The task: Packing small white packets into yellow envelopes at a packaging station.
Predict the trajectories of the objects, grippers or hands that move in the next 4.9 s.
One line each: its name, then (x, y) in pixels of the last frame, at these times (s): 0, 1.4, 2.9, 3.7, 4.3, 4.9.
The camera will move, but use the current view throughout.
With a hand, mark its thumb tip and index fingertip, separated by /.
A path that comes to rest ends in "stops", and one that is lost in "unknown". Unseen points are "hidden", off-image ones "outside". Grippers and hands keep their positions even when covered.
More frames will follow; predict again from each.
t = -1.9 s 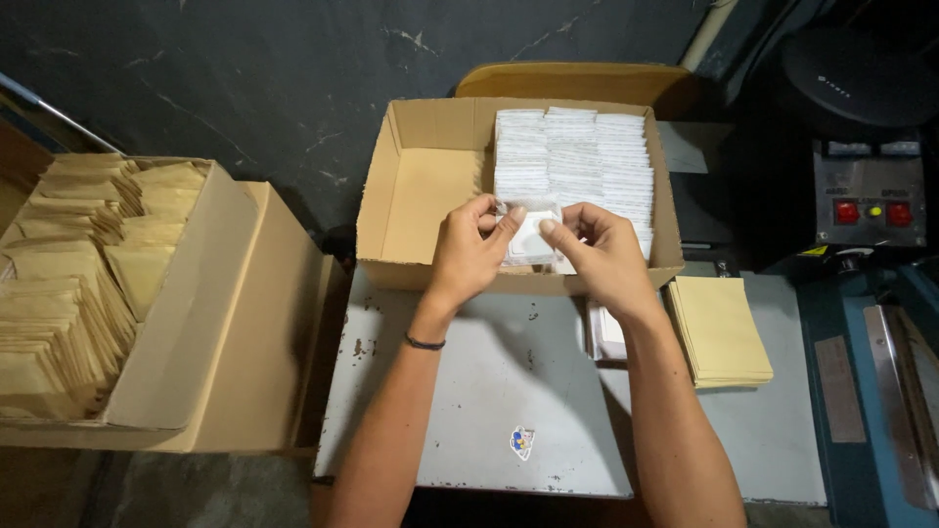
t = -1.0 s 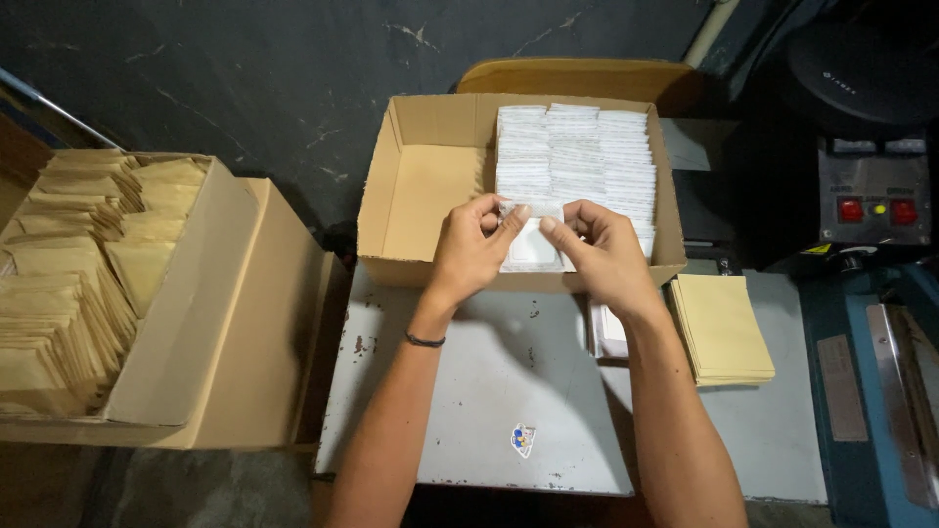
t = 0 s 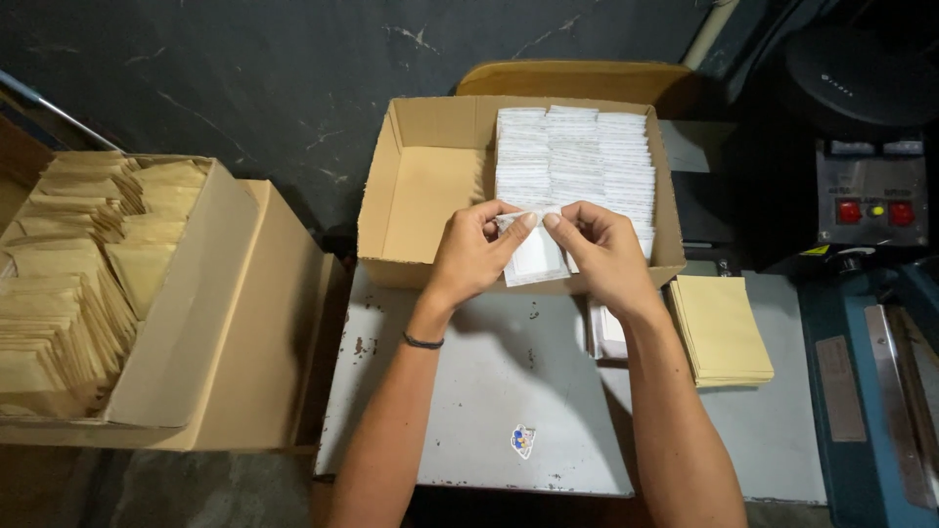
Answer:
small white square packet: (534, 251) (594, 262) (631, 323) stops
left hand: (529, 219)/(529, 225) (571, 264)/(568, 252) (617, 332)/(598, 325) (626, 346)/(592, 325) (619, 343)/(594, 321) (616, 366)/(597, 343)
right hand: (546, 220)/(546, 237) (584, 265)/(596, 246) (641, 334)/(661, 334) (654, 335)/(665, 339) (638, 345)/(654, 346) (647, 360)/(652, 358)

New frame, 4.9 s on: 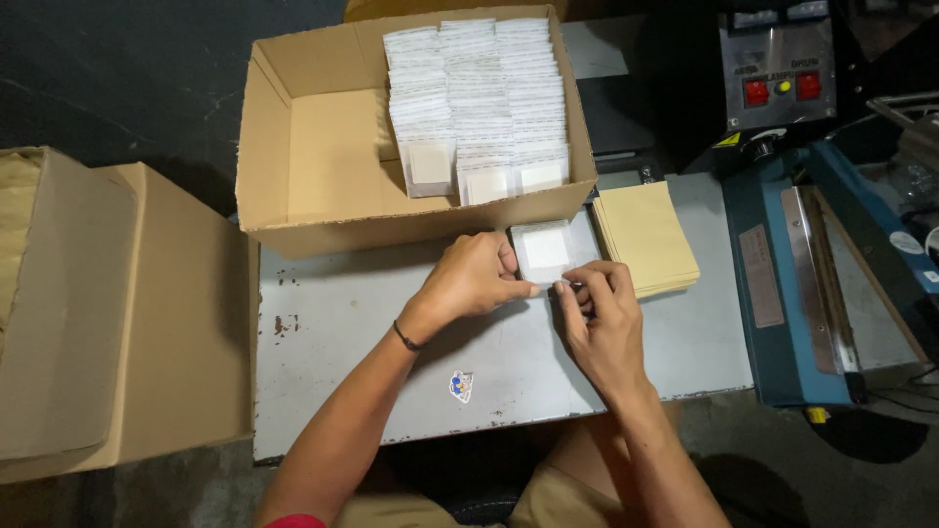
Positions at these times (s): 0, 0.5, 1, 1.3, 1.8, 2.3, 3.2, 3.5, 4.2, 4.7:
small white square packet: (544, 251) (546, 249) (547, 250) (547, 249) (546, 250) (545, 251) (525, 253) stops
left hand: (530, 296)/(512, 275) (527, 299)/(516, 278) (528, 298)/(516, 279) (526, 295)/(517, 277) (520, 296)/(516, 280) (522, 296)/(515, 281) (449, 177)/(435, 177) (388, 157)/(380, 152) (405, 170)/(401, 171) (400, 169)/(399, 172)
right hand: (563, 284)/(568, 281) (557, 290)/(564, 273) (555, 286)/(563, 272) (558, 287)/(562, 271) (558, 286)/(559, 272) (559, 286)/(559, 272) (505, 230)/(502, 233) (434, 180)/(433, 176) (447, 159)/(434, 131) (447, 164)/(432, 129)

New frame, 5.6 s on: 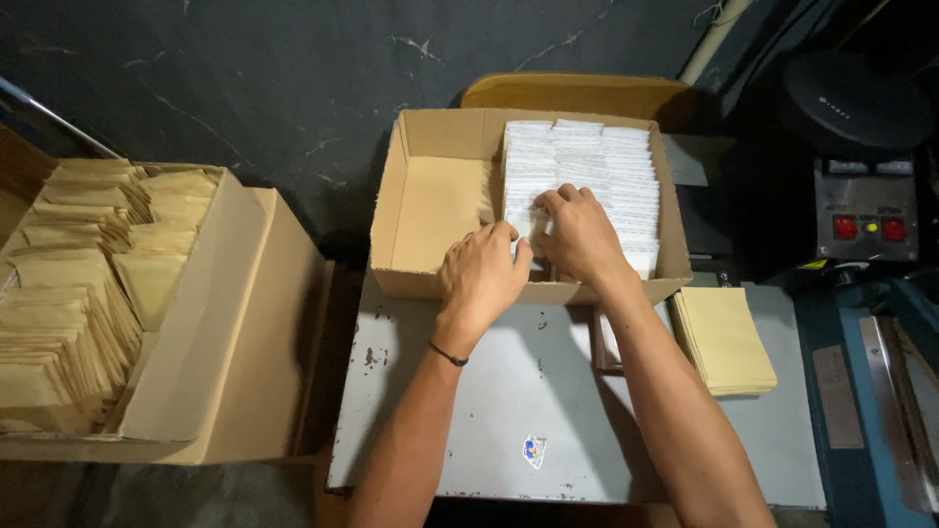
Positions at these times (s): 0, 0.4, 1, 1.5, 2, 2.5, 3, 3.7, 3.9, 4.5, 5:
small white square packet: (530, 227) (532, 230) (534, 211) (556, 223) (576, 234) (567, 243) (557, 251) (553, 258) (550, 261) stops
left hand: (524, 243)/(512, 242) (523, 243)/(513, 242) (532, 240)/(491, 189) (538, 216)/(529, 200) (547, 211)/(550, 210) (572, 230)/(569, 232) (580, 228)/(576, 248) (585, 231)/(588, 249) (583, 242)/(589, 241) (594, 251)/(592, 221) (588, 248)/(584, 219)
right hand: (544, 241)/(540, 209) (552, 235)/(544, 222) (565, 196)/(565, 198) (561, 251)/(572, 243) (573, 257)/(582, 254) (556, 270)/(565, 260) (542, 286)/(552, 267) (538, 299)/(542, 282) (538, 301)/(540, 283) (536, 305)/(539, 286) (537, 304)/(537, 292)

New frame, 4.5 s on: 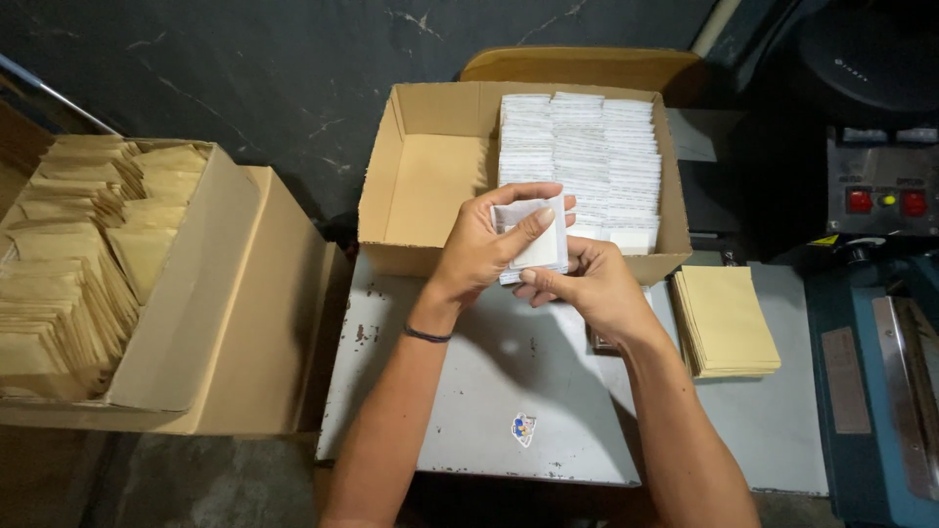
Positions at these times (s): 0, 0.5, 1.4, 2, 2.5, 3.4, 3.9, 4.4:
small white square packet: (530, 236) (530, 235) (537, 233) (539, 233) (535, 233) (568, 242) (581, 245) (623, 263)
left hand: (572, 218)/(571, 187) (566, 215)/(564, 186) (547, 205)/(551, 185) (552, 217)/(549, 188) (558, 227)/(547, 189) (558, 235)/(551, 211) (574, 255)/(565, 230) (606, 305)/(603, 278)
right hand: (518, 278)/(523, 260) (520, 278)/(522, 266) (521, 271)/(523, 265) (525, 269)/(529, 262) (525, 273)/(526, 262) (575, 234)/(579, 237) (570, 259)/(580, 247) (614, 294)/(626, 275)

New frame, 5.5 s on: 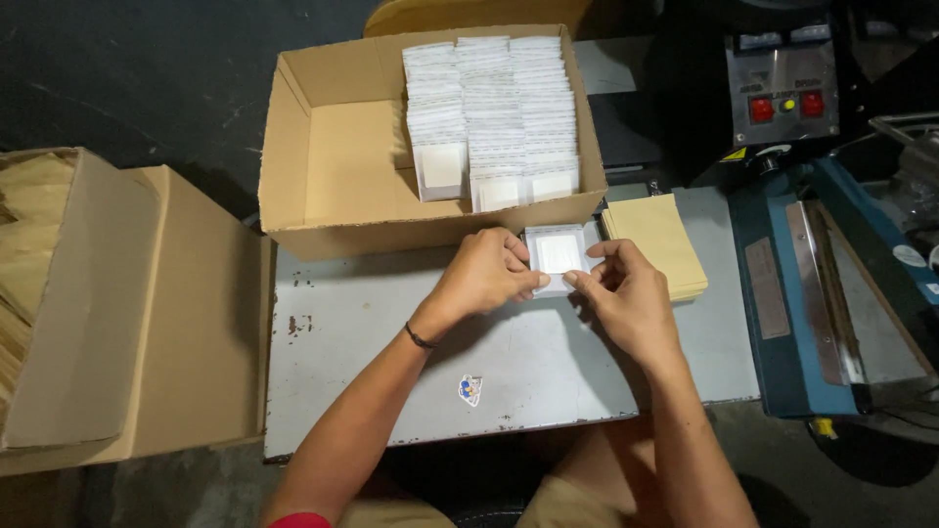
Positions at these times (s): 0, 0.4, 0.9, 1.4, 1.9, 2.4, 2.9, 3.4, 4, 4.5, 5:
left hand: (542, 280)/(526, 262) (539, 281)/(525, 261) (548, 291)/(526, 266) (547, 291)/(528, 263) (533, 296)/(521, 266) (530, 298)/(522, 269) (528, 300)/(523, 276) (517, 286)/(513, 271) (408, 160)/(397, 150) (421, 177)/(413, 170) (425, 184)/(418, 182)
right hand: (564, 282)/(587, 261) (568, 275)/(586, 264) (566, 287)/(588, 269) (567, 287)/(589, 271) (566, 290)/(589, 270) (567, 294)/(581, 274) (558, 302)/(551, 284) (554, 301)/(551, 281) (468, 185)/(471, 182) (451, 167)/(455, 161) (458, 177)/(453, 166)

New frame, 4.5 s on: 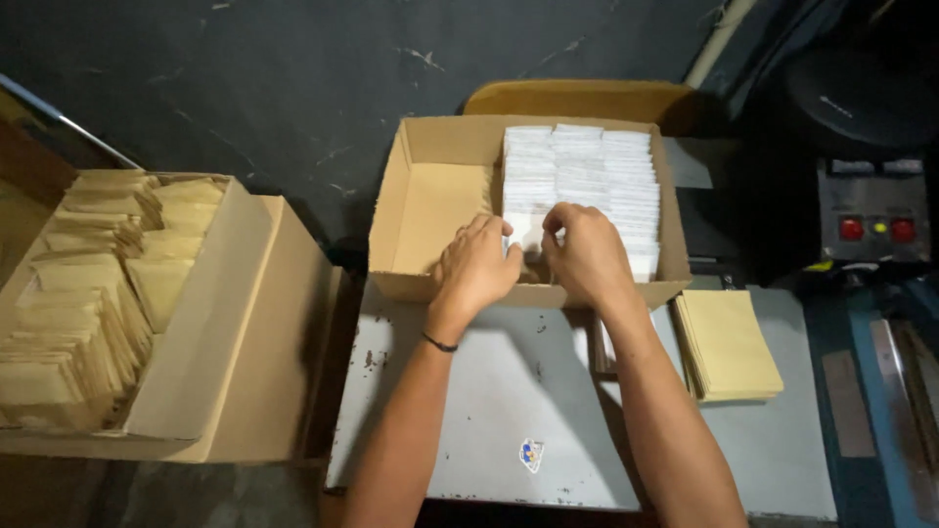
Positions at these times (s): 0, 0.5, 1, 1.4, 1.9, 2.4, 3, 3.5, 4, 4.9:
small white square packet: (525, 232) (528, 232) (528, 234) (530, 237) (541, 235) (548, 230) (555, 247) (548, 254) (541, 261) (541, 262)
left hand: (518, 244)/(509, 235) (522, 251)/(511, 247) (525, 253)/(515, 250) (526, 249)/(523, 253) (522, 247)/(520, 239) (542, 246)/(521, 227) (543, 219)/(556, 238) (568, 237)/(554, 255) (579, 240)/(571, 256) (579, 242)/(569, 254)
right hand: (547, 239)/(551, 234) (554, 250)/(549, 239) (555, 249)/(550, 238) (554, 245)/(548, 235) (549, 235)/(549, 225) (562, 235)/(573, 239) (544, 279)/(549, 285) (531, 290)/(532, 292) (523, 299)/(524, 299) (522, 303)/(524, 306)

